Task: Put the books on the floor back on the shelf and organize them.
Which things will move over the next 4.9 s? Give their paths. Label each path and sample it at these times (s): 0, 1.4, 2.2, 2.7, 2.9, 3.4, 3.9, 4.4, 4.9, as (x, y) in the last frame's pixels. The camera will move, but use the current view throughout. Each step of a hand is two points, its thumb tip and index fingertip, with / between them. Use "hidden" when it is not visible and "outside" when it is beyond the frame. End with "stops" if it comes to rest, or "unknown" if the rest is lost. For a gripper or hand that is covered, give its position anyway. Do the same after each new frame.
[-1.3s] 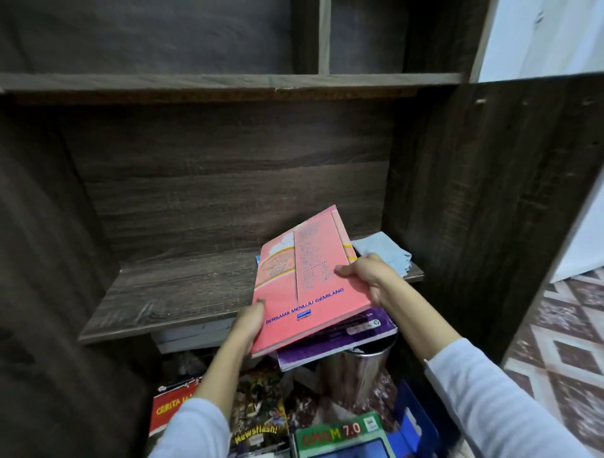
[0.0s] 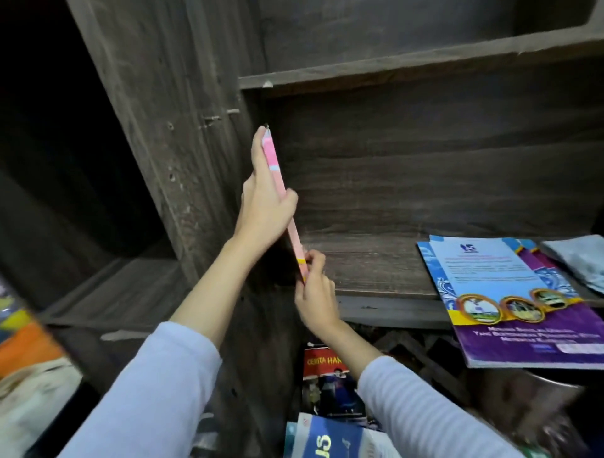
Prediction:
pink notebook: (285, 206) (275, 178) (292, 212) stops
purple and blue notebook: (510, 300) (510, 300) (516, 303) (509, 304) (497, 295) (442, 233) (348, 189) (310, 200) (300, 200)
left hand: (289, 189)/(260, 125) (311, 200)/(295, 149) (460, 307)/(441, 305) (439, 310)/(421, 307) (425, 294)/(414, 293) (366, 254)/(345, 247) (349, 131)/(300, 85) (305, 174)/(292, 137) (282, 178)/(274, 138)
right hand: (303, 279)/(306, 250) (333, 260)/(329, 221) (529, 305)/(575, 295) (525, 310)/(543, 301) (519, 296)/(523, 275) (458, 242)/(463, 222) (348, 241)/(349, 213) (309, 257)/(308, 229) (298, 288)/(297, 244)

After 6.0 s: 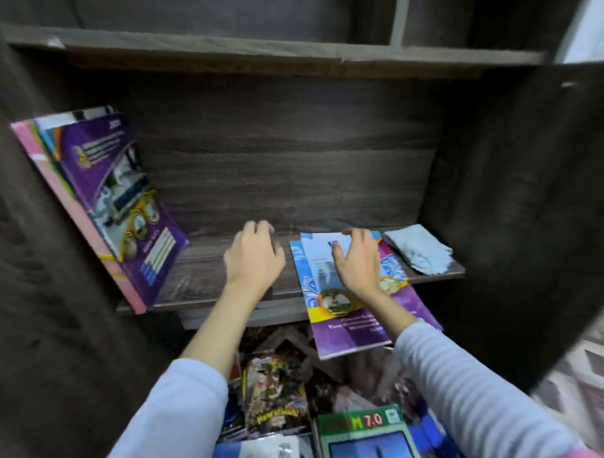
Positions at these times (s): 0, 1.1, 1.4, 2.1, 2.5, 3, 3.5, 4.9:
purple and blue notebook: (359, 295) (335, 283) (303, 231) (122, 201) (110, 200) (114, 210) (118, 210) (133, 218)
purple and blue hardcover notebook: (302, 269) (302, 269) (302, 269) (302, 269) (302, 269) (302, 269) (302, 269) (352, 285)
left hand: (275, 241)/(269, 229) (303, 304)/(294, 307) (249, 252)/(241, 246) (140, 176)/(62, 72) (104, 212)/(38, 114) (91, 202)/(22, 126) (99, 193)/(45, 136) (317, 290)/(292, 292)
right hand: (336, 242)/(346, 232) (371, 276)/(376, 257) (328, 236)/(334, 212) (157, 260)/(162, 223) (128, 292)/(131, 246) (127, 316)/(150, 259) (139, 298)/(157, 260) (379, 288)/(397, 290)

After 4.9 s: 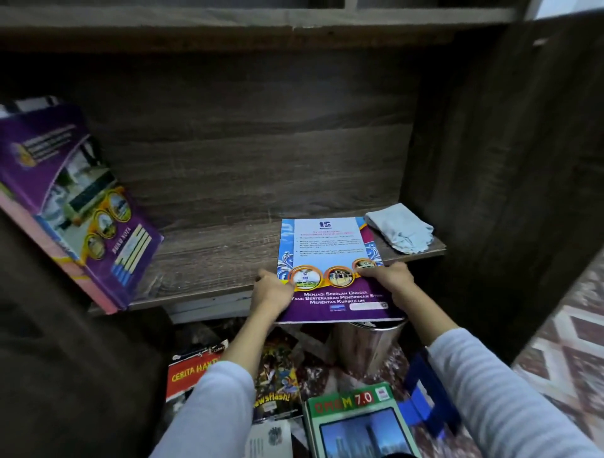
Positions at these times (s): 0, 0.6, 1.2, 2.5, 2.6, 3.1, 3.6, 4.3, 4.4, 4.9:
purple and blue hardcover notebook: (330, 269) (277, 198) (94, 173) (92, 200) (84, 204) (82, 209) stops
green Bahasa Melayu workbook: (361, 427) (361, 427) (361, 427) (361, 427) (361, 427) (361, 427) (370, 453) outside stops
left hand: (293, 276)/(269, 281) (233, 238)/(226, 238) (110, 154)/outside (58, 199)/outside (78, 201)/(24, 140) (292, 297)/(296, 291) (318, 406)/(315, 413) (328, 425)/(323, 430) (331, 420)/(326, 426) (332, 416)/(323, 427)
right hand: (356, 271)/(375, 271) (297, 207)/(303, 178) (114, 245)/(123, 206) (106, 293)/(121, 236) (126, 274)/(140, 227) (332, 305)/(334, 301) (380, 402)/(393, 387) (383, 423)/(390, 420) (382, 418)/(390, 418) (377, 419)/(386, 416)

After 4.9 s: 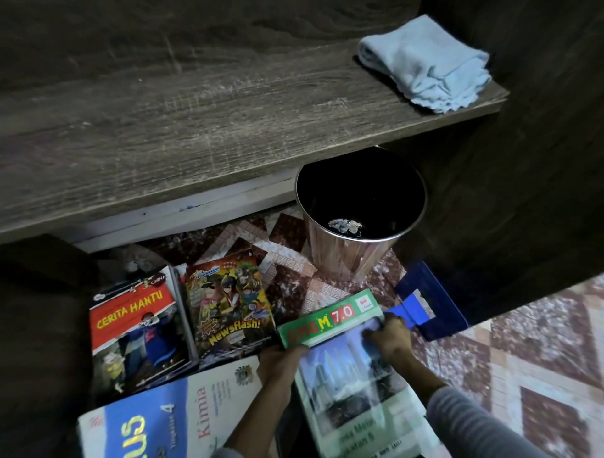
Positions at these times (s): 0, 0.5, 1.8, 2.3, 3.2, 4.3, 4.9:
green Bahasa Melayu workbook: (355, 380) (365, 380) (471, 357) hidden hidden (338, 199) (295, 128)
white and teal PBD Plus workbook: hidden hidden (328, 76) hidden outside (284, 127) (280, 122)
left hand: (314, 345)/(304, 356) (310, 337)/(299, 334) (204, 145)/(138, 118) unknown
right hand: (367, 333)/(376, 327) (379, 336)/(375, 328) (517, 194)/(535, 124) unknown

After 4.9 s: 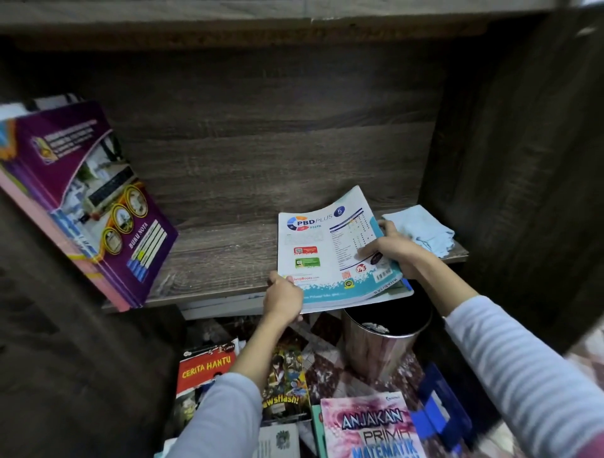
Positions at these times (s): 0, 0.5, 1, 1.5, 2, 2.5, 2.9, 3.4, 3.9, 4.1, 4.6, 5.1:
green Bahasa Melayu workbook: (382, 296) (382, 296) (382, 296) (382, 296) (382, 296) (382, 296) (382, 296) (382, 296) (331, 264) (338, 264) (335, 275) (326, 260)
white and teal PBD Plus workbook: (335, 253) (315, 227) (189, 195) (73, 197) (98, 199) (109, 208) (113, 210) (103, 204) stops
left hand: (287, 276)/(282, 279) (273, 206)/(266, 212) (210, 118)/(138, 54) (44, 163)/outside (82, 195)/(5, 132) (88, 203)/(17, 139) (82, 197)/(8, 141) (116, 199)/(49, 142) (297, 267)/(287, 286) (299, 269)/(283, 290) (280, 281)/(285, 294) (270, 288)/(265, 297)
right hand: (360, 257)/(371, 229) (339, 230)/(347, 186) (209, 241)/(210, 164) (122, 271)/(117, 214) (128, 280)/(121, 232) (129, 303)/(138, 243) (129, 301)/(143, 244) (229, 254)/(230, 232) (378, 251)/(398, 246) (378, 270)/(413, 259) (363, 287)/(356, 292) (352, 275)/(350, 257)

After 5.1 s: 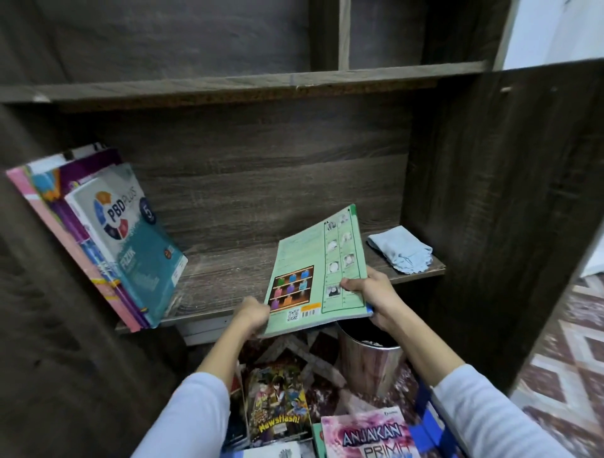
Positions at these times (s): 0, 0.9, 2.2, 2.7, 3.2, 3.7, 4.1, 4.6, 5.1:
green Bahasa Melayu workbook: (316, 274) (189, 235) (147, 236) (145, 272) stops
left hand: (268, 305)/(265, 314) (170, 190)/(122, 126) (112, 229)/(76, 187) (144, 272)/(129, 244) (228, 400)/(233, 398) (255, 453)/(254, 428) (256, 457)/(248, 438) outside/(250, 447) outside/(256, 446)
right hand: (341, 289)/(339, 273) (196, 291)/(196, 242) (156, 327)/(143, 263) (176, 330)/(179, 302) (241, 410)/(252, 397) outside/(267, 427) outside/(263, 431) outside/(272, 455) outside/(268, 457)

